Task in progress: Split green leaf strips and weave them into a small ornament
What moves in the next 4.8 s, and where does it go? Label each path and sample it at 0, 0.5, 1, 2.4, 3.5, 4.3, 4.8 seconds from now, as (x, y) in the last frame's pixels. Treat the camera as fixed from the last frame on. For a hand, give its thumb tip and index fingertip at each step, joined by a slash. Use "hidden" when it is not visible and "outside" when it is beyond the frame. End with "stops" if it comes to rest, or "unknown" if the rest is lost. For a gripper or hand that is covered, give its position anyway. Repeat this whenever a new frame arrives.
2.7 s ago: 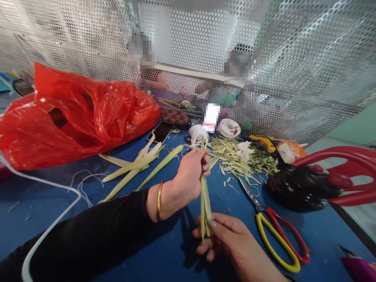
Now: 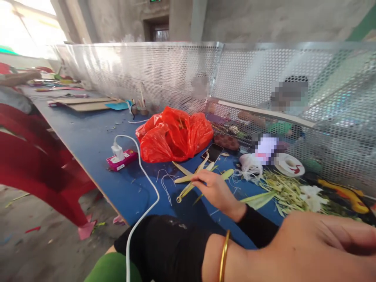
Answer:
bunch of green leaf strips: hidden hidden hidden (270, 217) (313, 209) (236, 189) (310, 210)
thin white string: (160, 172) (160, 173) (201, 169) (309, 209) (295, 219) (287, 221) (290, 220)
right hand: (194, 182)/(190, 182) (162, 169)/(164, 171) (206, 162)/(207, 165) (313, 206)/(312, 212) (309, 205)/(312, 216) (311, 216)/(296, 219) (302, 205)/(308, 219)

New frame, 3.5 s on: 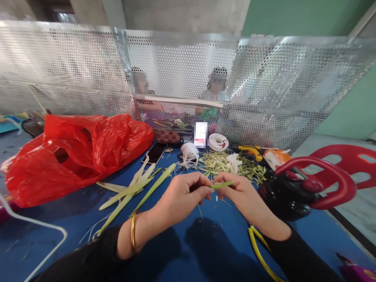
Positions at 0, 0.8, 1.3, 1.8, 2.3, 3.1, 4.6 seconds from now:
bunch of green leaf strips: (215, 186) (156, 197) (214, 189) (201, 192) (158, 207) (218, 202) hidden
thin white string: (201, 205) (198, 209) (198, 208) (195, 207) (197, 211) (213, 195) (194, 208)
left hand: (211, 190)/(211, 194) (202, 189)/(207, 191) (208, 191)/(210, 197) (203, 183)/(205, 187) (202, 184)/(207, 190) (212, 201)/(214, 205) (201, 184)/(205, 186)
right hand: (213, 184)/(217, 193) (214, 194)/(208, 201) (210, 186)/(216, 196) (208, 198)/(204, 204) (209, 206)/(204, 216) (214, 180)/(218, 193) (207, 198)/(200, 203)

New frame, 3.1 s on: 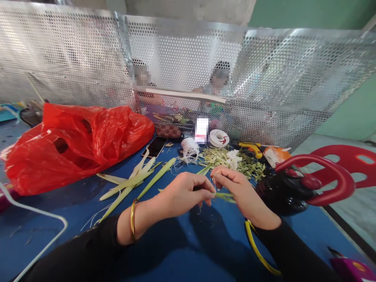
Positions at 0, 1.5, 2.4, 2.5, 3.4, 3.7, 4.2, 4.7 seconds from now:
bunch of green leaf strips: (217, 196) hidden (215, 197) (212, 186) (187, 202) (179, 207) (183, 206) (186, 215)
thin white string: (214, 188) (196, 200) (211, 190) (197, 202) (197, 205) (198, 200) (199, 201) (203, 182)
left hand: (211, 195)/(213, 199) (201, 179)/(205, 180) (209, 197)/(211, 199) (209, 189)/(209, 191) (202, 184)/(207, 185) (203, 177)/(201, 177) (204, 178)/(203, 178) (202, 183)/(199, 179)
right hand: (214, 174)/(217, 187) (206, 192)/(199, 197) (212, 179)/(214, 189) (210, 178)/(211, 189) (208, 189)/(202, 197) (212, 179)/(210, 187) (200, 187)/(197, 190) (207, 181)/(209, 190)

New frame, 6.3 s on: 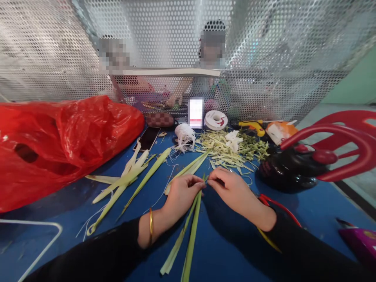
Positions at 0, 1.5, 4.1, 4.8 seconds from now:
bunch of green leaf strips: (193, 219) (195, 222) (195, 227) (195, 229)

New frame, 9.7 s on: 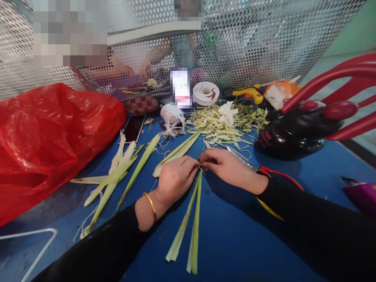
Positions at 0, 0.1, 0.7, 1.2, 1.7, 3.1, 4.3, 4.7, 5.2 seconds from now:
right hand: (204, 164)/(202, 167) (204, 162)/(203, 166) (208, 160)/(204, 164) (207, 161)/(205, 165) (204, 163)/(204, 166) (210, 169)/(209, 174) (204, 170)/(206, 175) (203, 169)/(206, 174) (205, 169)/(209, 176)

